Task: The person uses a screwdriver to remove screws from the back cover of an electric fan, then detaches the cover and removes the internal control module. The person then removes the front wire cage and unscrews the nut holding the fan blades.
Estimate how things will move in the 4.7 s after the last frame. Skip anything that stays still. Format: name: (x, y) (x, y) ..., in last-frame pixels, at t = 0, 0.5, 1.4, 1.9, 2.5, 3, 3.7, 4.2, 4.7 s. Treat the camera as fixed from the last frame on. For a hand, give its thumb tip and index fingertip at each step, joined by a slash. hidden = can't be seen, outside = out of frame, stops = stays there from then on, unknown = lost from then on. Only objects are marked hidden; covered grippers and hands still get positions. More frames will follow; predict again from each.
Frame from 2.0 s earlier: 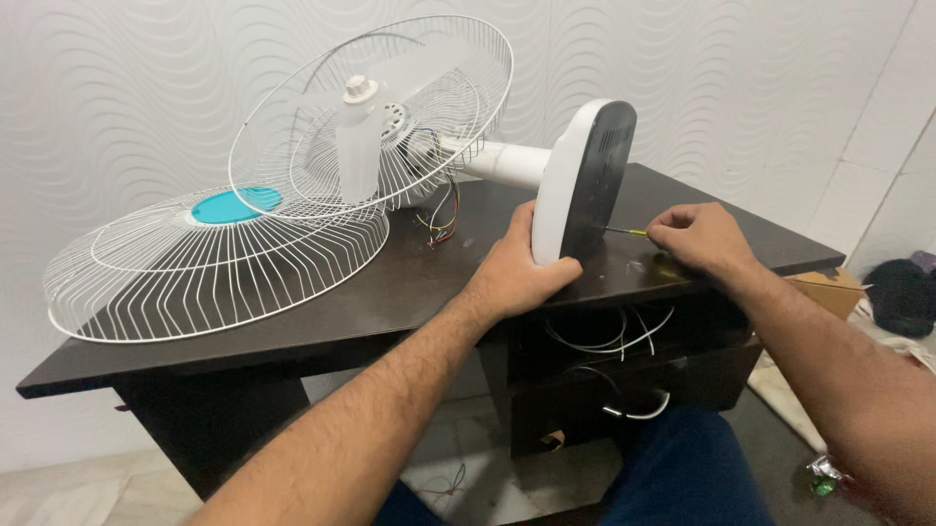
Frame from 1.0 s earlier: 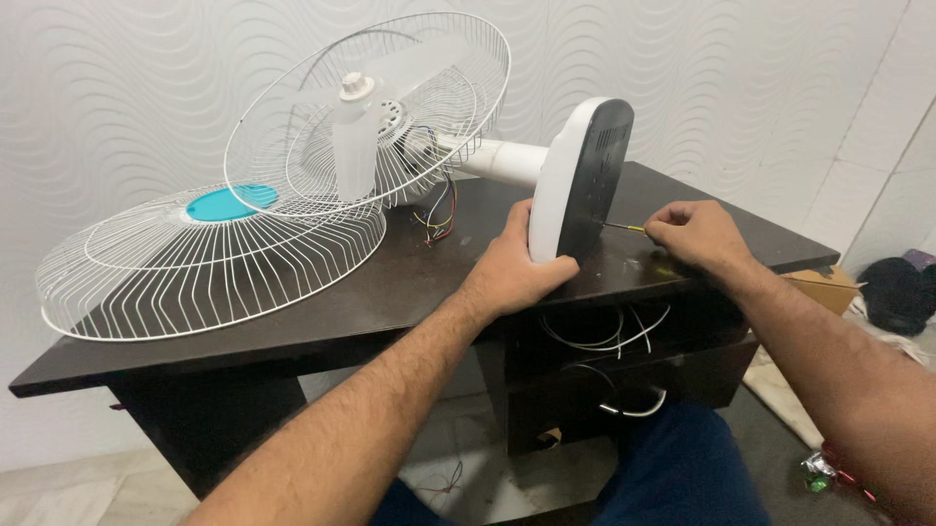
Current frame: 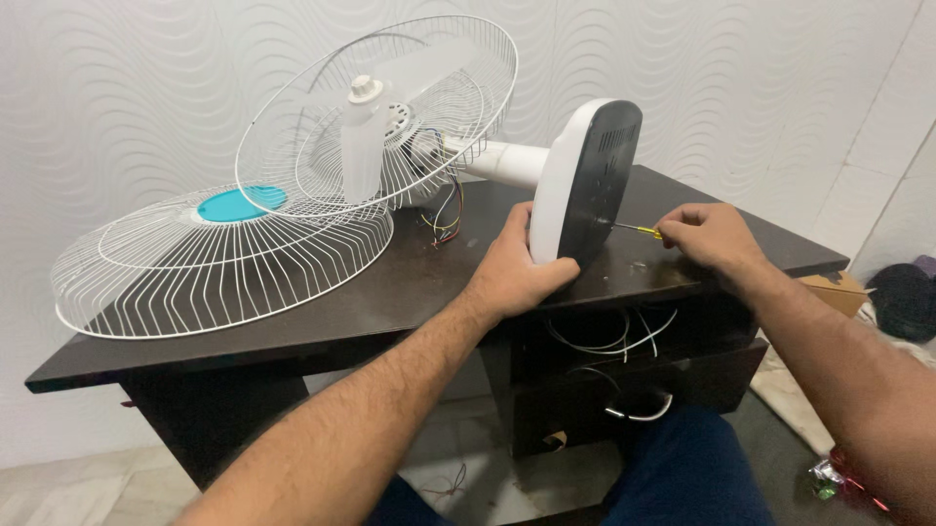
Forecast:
black vented base cover: (603, 180) (598, 176) (597, 175) (598, 174) (598, 173) (591, 171) stops
right hand: (665, 230)/(659, 235) (672, 234)/(656, 232) (675, 235)/(657, 237) (674, 236)/(658, 236) (676, 235)/(660, 236) (653, 222)/(664, 252) (649, 232)/(654, 226) (645, 233)/(654, 233) (648, 216)/(664, 245)

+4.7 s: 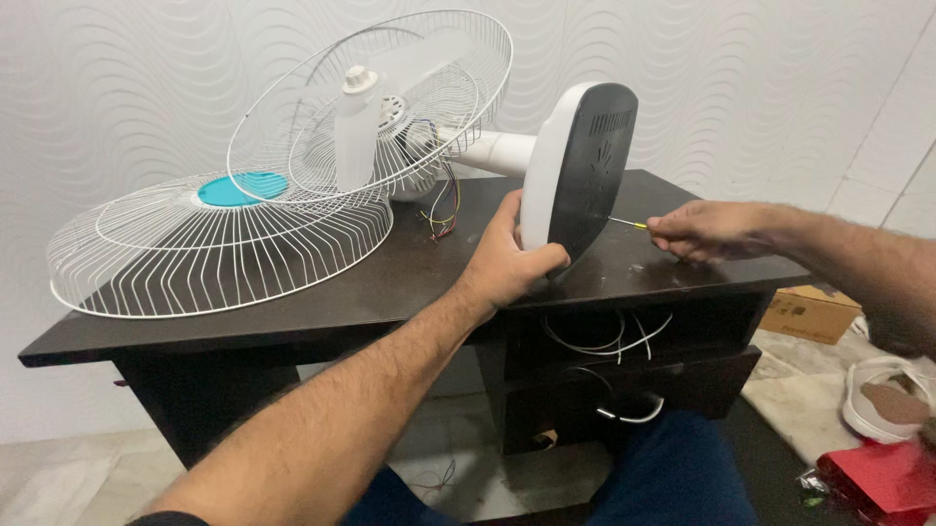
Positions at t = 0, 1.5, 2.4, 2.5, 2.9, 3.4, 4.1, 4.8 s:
yellow-handled screwdriver: (643, 225) (636, 226) (641, 222) (639, 224) (635, 222) (637, 224) (649, 223) (633, 193)
right hand: (650, 220)/(666, 249) (642, 226)/(667, 254) (640, 231)/(656, 233) (634, 216)/(644, 241) (634, 222)/(652, 223) (635, 222)/(649, 241) (632, 237)/(655, 234) (616, 207)/(612, 223)

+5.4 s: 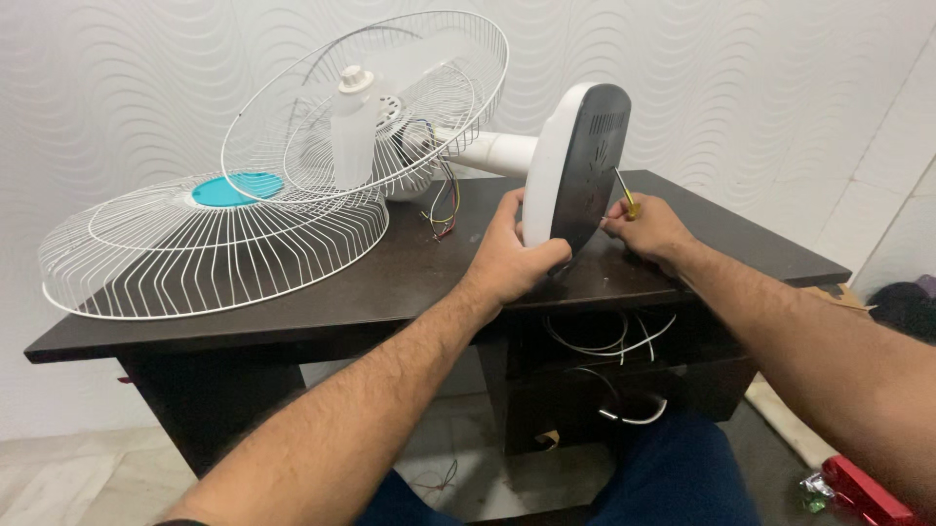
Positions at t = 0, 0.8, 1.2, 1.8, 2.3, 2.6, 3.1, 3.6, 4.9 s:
yellow-handled screwdriver: (630, 203) (651, 188) (673, 180) (637, 146) (520, 186) (468, 231) (474, 221) (473, 219) (493, 156)
black vented base cover: (591, 168) (599, 169) (608, 173) stops
small metal screw: (604, 221) hidden hidden (575, 152) hidden hidden hidden hidden hidden
left hand: (566, 250)/(540, 197) (576, 247)/(541, 193) (606, 255)/(551, 182) (562, 141)/(565, 165) (482, 177)/(493, 198) (458, 221)/(452, 222) (456, 214)/(448, 203) (445, 216)/(439, 209) (500, 223)/(489, 218)
right hand: (603, 224)/(612, 226) (632, 200)/(636, 207) (646, 193)/(649, 193) (581, 162)/(593, 150) (498, 196)/(507, 173) (465, 240)/(463, 211) (478, 233)/(476, 227) (482, 232)/(480, 230) (465, 158)/(458, 159)

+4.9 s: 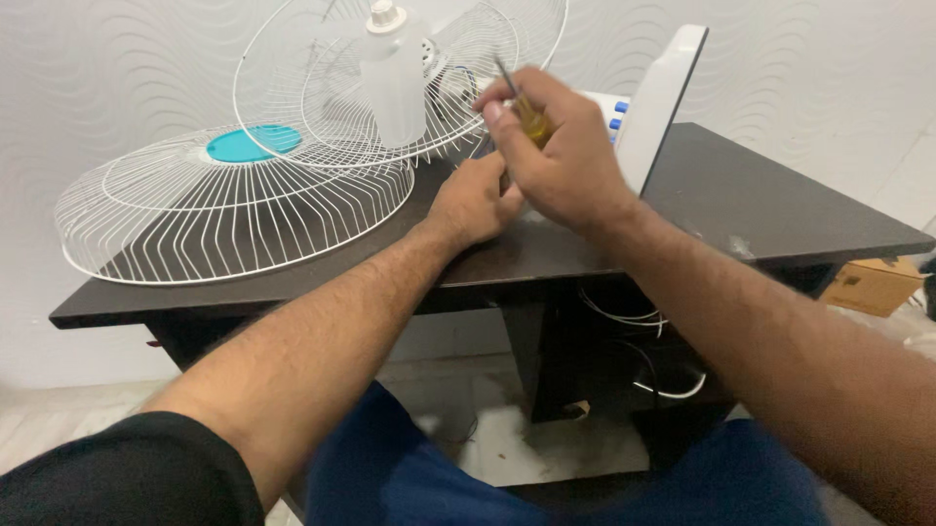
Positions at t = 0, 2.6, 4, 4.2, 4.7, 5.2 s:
yellow-handled screwdriver: (526, 111) hidden hidden (723, 46) (878, 106) (784, 108)
black vented base cover: (671, 120) (671, 120) (671, 120) (680, 136) (774, 146) (739, 177)
left hand: (527, 188)/(515, 183) (683, 43)/(685, 29) (714, 89)/(681, 26) (710, 88)/(677, 27) (681, 96)/(677, 32) (689, 105)/(669, 22)

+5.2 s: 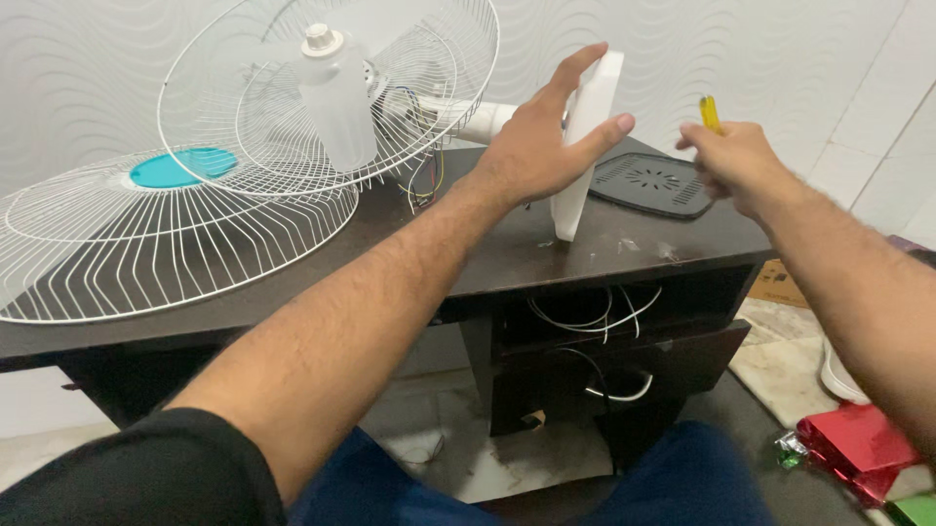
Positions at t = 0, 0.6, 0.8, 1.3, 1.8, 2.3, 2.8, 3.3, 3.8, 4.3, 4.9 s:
yellow-handled screwdriver: (712, 124) (665, 97) (667, 134) (643, 171) (633, 178) (628, 191) (616, 183) (599, 209) (599, 220) (594, 217) (643, 185)
left hand: (624, 125)/(601, 48) (521, 137)/(511, 141) (546, 180)/(521, 191) (555, 286)/(521, 313) (514, 500)/(490, 499) (513, 505)/(481, 503) (470, 275)/(510, 316) (477, 278)/(503, 313) (478, 282)/(500, 317) (474, 273)/(501, 313) (592, 175)/(543, 131)
right hand: (686, 129)/(686, 153) (695, 51)/(648, 91) (681, 97)/(648, 129) (629, 159)/(614, 160) (613, 172)/(603, 176) (608, 186)/(598, 189) (594, 180)/(586, 183) (579, 212)/(570, 198) (580, 225)/(571, 211) (574, 224)/(566, 209) (645, 165)/(617, 176)

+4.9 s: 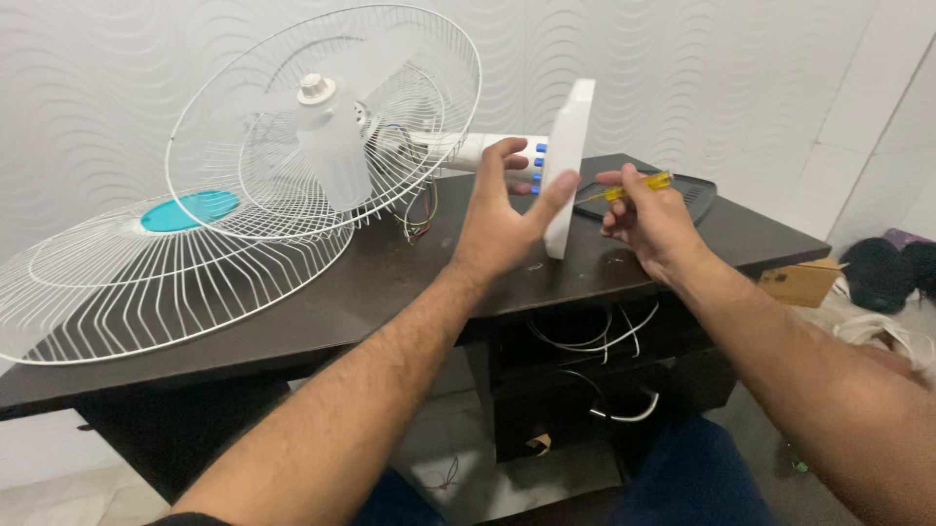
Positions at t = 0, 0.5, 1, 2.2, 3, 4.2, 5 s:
yellow-handled screwdriver: (626, 190) (639, 180) (583, 170) (584, 170) (587, 167) (586, 182) (584, 158)
white table fan: (434, 149) (431, 146) (415, 144) (410, 140) (397, 146) (398, 145) (396, 133)
left hand: (568, 185)/(519, 146) (553, 230)/(519, 149) (484, 255)/(472, 162) (502, 148)/(529, 85) (498, 153)/(523, 90) (510, 149)/(526, 81) (494, 156)/(520, 76)
right hand: (626, 171)/(601, 183) (648, 163)/(645, 170) (600, 170)/(578, 161) (596, 176)/(574, 160) (600, 179)/(581, 160) (599, 192)/(582, 171) (596, 165)/(577, 146)

